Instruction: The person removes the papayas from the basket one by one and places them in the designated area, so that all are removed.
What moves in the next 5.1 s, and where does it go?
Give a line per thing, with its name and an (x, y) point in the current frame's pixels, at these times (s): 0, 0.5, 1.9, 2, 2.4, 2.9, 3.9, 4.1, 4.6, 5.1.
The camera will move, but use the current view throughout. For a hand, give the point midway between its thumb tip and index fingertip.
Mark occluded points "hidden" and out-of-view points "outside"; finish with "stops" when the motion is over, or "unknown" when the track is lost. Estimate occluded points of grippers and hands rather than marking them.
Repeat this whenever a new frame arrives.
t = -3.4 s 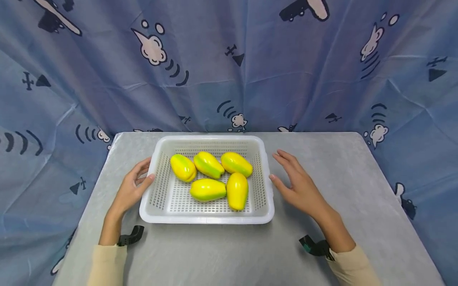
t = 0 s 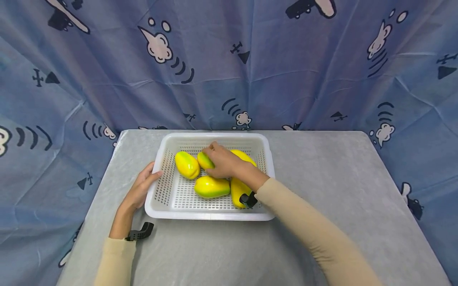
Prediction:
yellow-green papaya: (210, 162) (208, 162) (218, 162) (219, 162) (224, 162) (230, 164) (244, 158) (247, 155) (259, 157) (271, 156)
right hand: (211, 161) (209, 161) (220, 160) (221, 161) (227, 161) (234, 162) (251, 152) (254, 150) (266, 152) (281, 151)

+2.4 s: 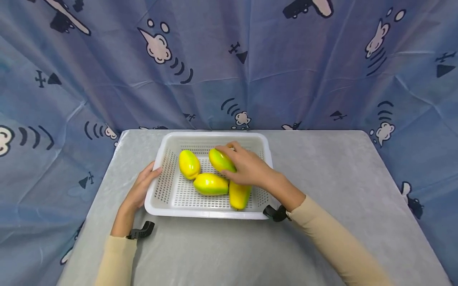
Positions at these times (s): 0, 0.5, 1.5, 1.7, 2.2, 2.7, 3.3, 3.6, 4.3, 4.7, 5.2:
yellow-green papaya: (223, 161) (228, 163) (242, 157) (245, 154) (257, 155) (269, 155) (282, 153) (287, 155) (288, 164) stops
right hand: (226, 160) (232, 161) (249, 151) (252, 149) (264, 151) (279, 150) (292, 148) (297, 150) (297, 158) (301, 160) (302, 161)

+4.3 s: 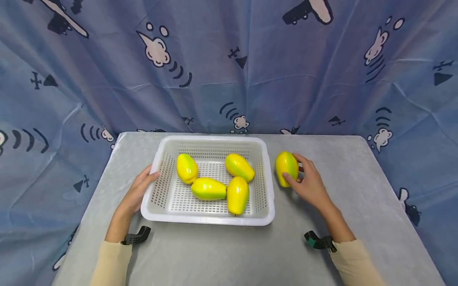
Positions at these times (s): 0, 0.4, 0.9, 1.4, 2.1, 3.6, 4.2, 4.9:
right hand: (296, 164) (299, 165) (301, 166) (299, 166) (296, 161) (267, 147) (250, 156) (240, 160)

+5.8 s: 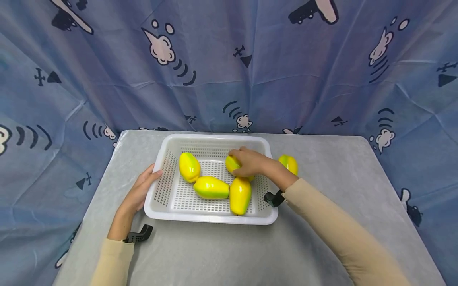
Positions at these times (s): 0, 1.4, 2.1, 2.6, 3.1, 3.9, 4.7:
yellow-green papaya: (239, 167) (238, 164) (241, 164) (244, 163) (251, 161) (269, 160) (292, 164)
right hand: (237, 163) (238, 161) (243, 161) (246, 161) (253, 158) (274, 154) (300, 157)

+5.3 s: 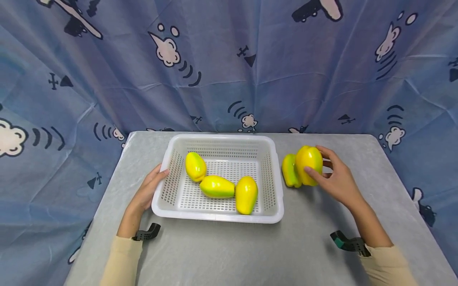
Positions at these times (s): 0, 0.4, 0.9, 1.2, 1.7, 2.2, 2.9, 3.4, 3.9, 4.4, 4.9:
yellow-green papaya: (309, 165) (315, 168) (319, 171) (320, 173) stops
right hand: (318, 157) (324, 159) (328, 162) (326, 164) (326, 165) (324, 165) (323, 165) (324, 162) (319, 159) (310, 157) (298, 158)

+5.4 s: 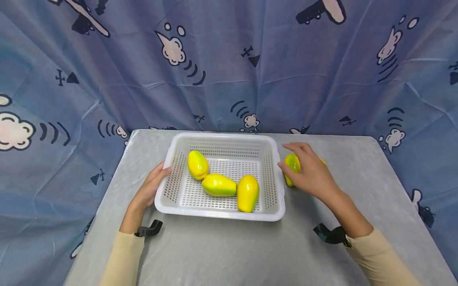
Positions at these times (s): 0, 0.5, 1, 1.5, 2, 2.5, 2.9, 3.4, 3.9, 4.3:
right hand: (289, 155) (275, 153) (260, 156) (248, 162) (238, 166) (230, 168) (225, 173) (220, 180) stops

